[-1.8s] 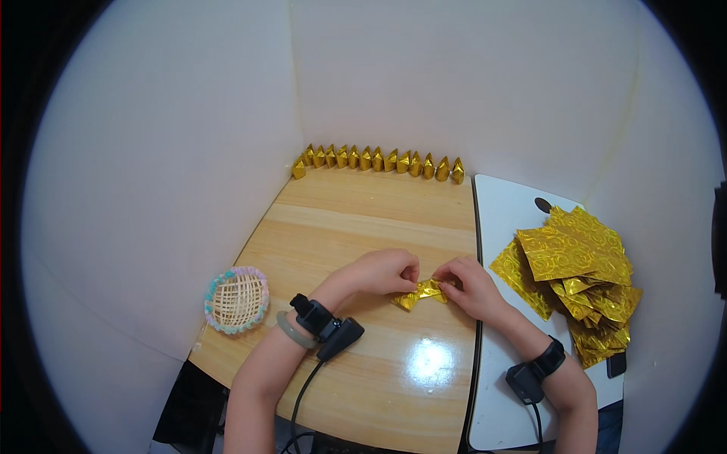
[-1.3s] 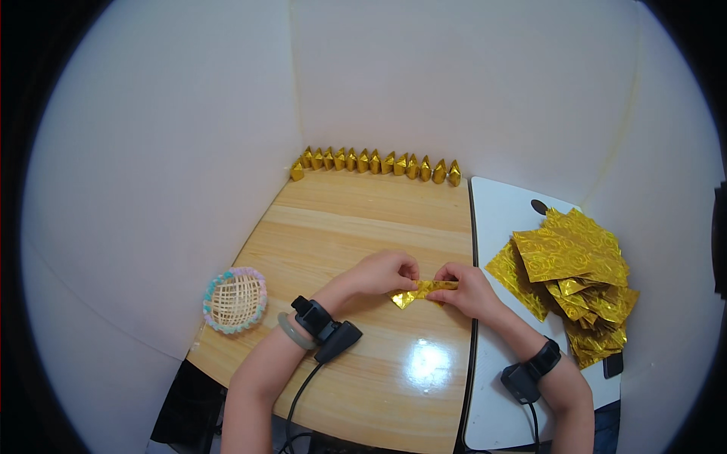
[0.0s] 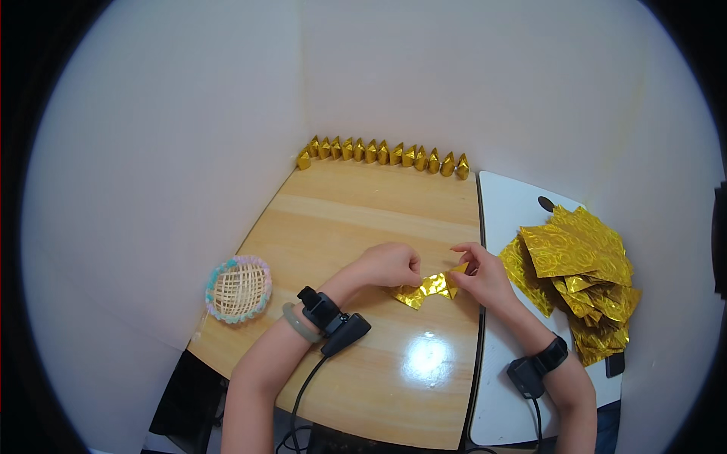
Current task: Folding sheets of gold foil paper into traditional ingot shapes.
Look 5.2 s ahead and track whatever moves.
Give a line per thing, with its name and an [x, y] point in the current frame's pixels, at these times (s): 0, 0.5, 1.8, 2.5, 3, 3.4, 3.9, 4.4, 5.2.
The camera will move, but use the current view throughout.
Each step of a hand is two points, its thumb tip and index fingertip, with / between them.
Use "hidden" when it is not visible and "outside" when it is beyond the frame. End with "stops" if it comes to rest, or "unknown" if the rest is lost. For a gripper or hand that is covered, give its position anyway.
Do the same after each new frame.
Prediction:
folded gold foil ingot: [432, 286] [427, 294] [421, 288] [418, 296] [443, 278] [432, 279] [435, 289] [426, 287] [427, 284]
left hand: [415, 285]/[411, 278] [419, 287]/[432, 285] [417, 286]/[421, 272] [427, 288]/[422, 282] [437, 273]/[439, 264] [422, 274]/[426, 269] [420, 295]/[427, 285] [422, 298]/[427, 283] [417, 292]/[417, 275]
right hand: [451, 277]/[454, 254] [452, 272]/[449, 257] [449, 291]/[448, 282] [441, 290]/[445, 277] [443, 283]/[452, 251] [454, 277]/[453, 270] [459, 283]/[453, 279] [443, 291]/[445, 270] [447, 294]/[444, 285]

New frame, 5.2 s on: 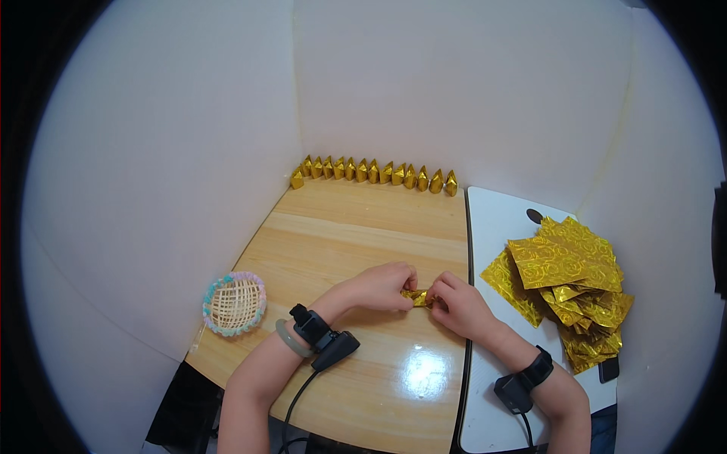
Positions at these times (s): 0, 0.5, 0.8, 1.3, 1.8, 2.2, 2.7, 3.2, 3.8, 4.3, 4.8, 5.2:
folded gold foil ingot: [417, 297] [412, 301] [415, 301] [423, 288] [428, 279] [434, 280] [435, 276] [440, 277] [440, 272] [445, 265] [446, 274] [445, 275]
left hand: [407, 306]/[408, 289] [412, 314]/[415, 294] [415, 299]/[426, 290] [423, 284]/[427, 272] [428, 274]/[426, 264] [429, 275]/[426, 269] [427, 270]/[428, 262] [428, 268]/[438, 263] [426, 266]/[434, 253] [426, 265]/[438, 255] [428, 271]/[441, 262] [426, 263]/[431, 254]
right hand: [436, 306]/[433, 298] [420, 316]/[425, 301] [422, 310]/[433, 294] [435, 281]/[436, 298] [437, 279]/[439, 296] [446, 272]/[441, 285] [449, 269]/[433, 266] [453, 267]/[434, 267] [454, 265]/[440, 267] [464, 263]/[449, 260] [470, 258]/[448, 263] [464, 260]/[447, 267]

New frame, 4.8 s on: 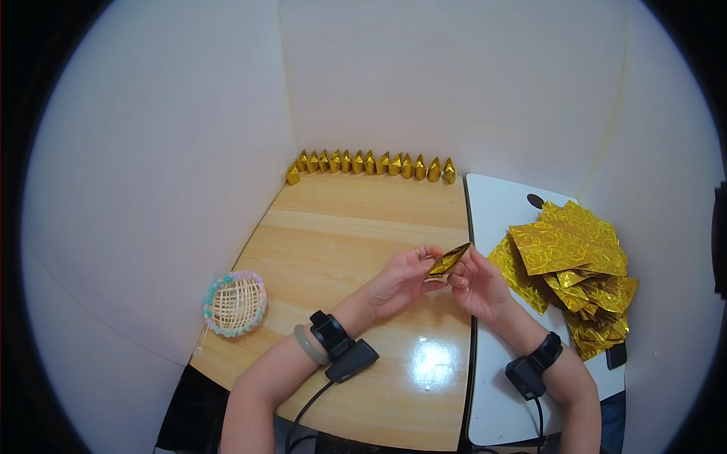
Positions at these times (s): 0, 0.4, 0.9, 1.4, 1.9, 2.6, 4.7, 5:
left hand: [429, 260]/[442, 250] [426, 252]/[432, 243] [431, 256]/[436, 240] [428, 260]/[437, 246] [427, 252]/[440, 244] [441, 262]/[447, 248] [444, 271]/[440, 252] [438, 267]/[437, 250]
right hand: [472, 245]/[450, 251] [466, 247]/[449, 255] [465, 251]/[447, 249] [459, 254]/[444, 254] [455, 257]/[440, 255] stops

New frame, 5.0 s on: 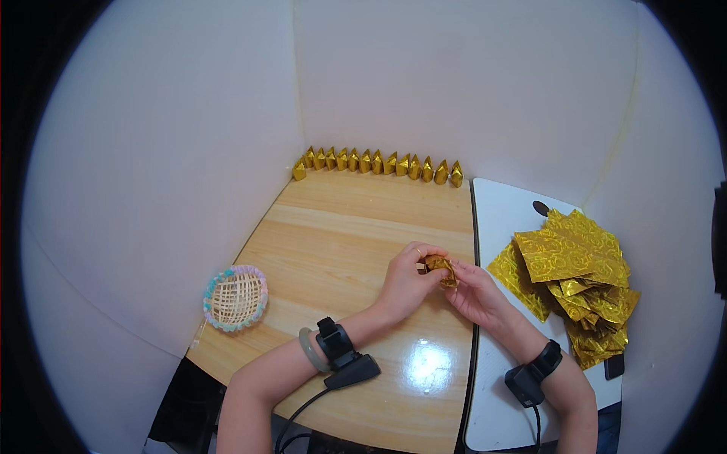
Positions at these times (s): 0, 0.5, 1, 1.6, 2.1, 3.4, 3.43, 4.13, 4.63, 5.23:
folded gold foil ingot: [441, 269] [442, 268] [435, 284] [430, 283] [431, 284] [429, 284] [429, 284] [430, 284] [432, 270] [305, 175]
left hand: [441, 272]/[442, 254] [428, 262]/[440, 247] [423, 262]/[424, 258] [413, 274]/[420, 276] [415, 282]/[421, 277] [410, 287]/[418, 278] [411, 288]/[418, 279] [413, 286]/[418, 280] [413, 275]/[413, 267] [300, 178]/[298, 176]
right hand: [455, 263]/[440, 258] [456, 262]/[441, 253] [469, 276]/[459, 250] [453, 292]/[446, 282] [452, 290]/[447, 279] [455, 286]/[448, 279] [455, 286]/[448, 279] [458, 280]/[452, 271] [462, 274]/[458, 248] [449, 284]/[443, 267]

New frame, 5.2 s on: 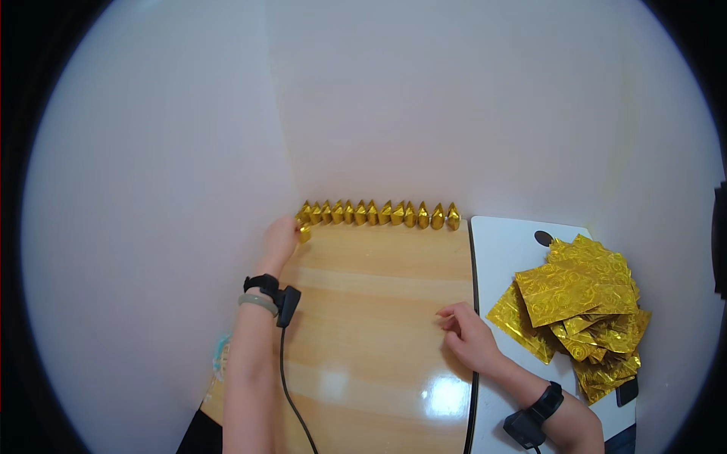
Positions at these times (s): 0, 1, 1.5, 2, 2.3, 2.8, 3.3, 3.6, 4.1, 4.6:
gold foil sheet with tan back: [558, 295] [558, 295] [558, 295] [558, 295] [558, 295] [558, 295] [558, 295] [558, 295] [558, 295] [573, 299]
left hand: [299, 233]/[298, 231] [295, 228]/[295, 222] [293, 233]/[294, 220] [287, 231]/[287, 230] [288, 226]/[286, 217] [304, 232]/[301, 226] [287, 222]/[287, 217] [287, 215]/[286, 210] [428, 288]/[435, 288] [439, 315]/[445, 314]

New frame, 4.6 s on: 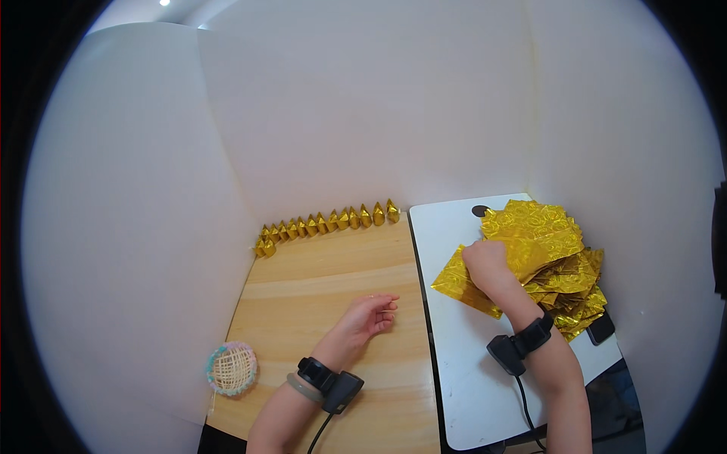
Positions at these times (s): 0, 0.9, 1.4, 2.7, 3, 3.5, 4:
gold foil sheet with tan back: [511, 257] [387, 319] [376, 335] [382, 306] [382, 302] [378, 294] [367, 334]
left hand: [388, 298]/[395, 297] [339, 276]/[336, 272] [355, 310]/[367, 304] [367, 317]/[366, 311] [357, 302]/[360, 298] [348, 297]/[350, 296] [365, 314]/[371, 307]
right hand: [473, 260]/[472, 261] [419, 287]/[410, 276] [414, 324]/[397, 318] [397, 300]/[394, 285] [400, 294]/[400, 291] [410, 278]/[407, 286] [395, 308]/[388, 304]

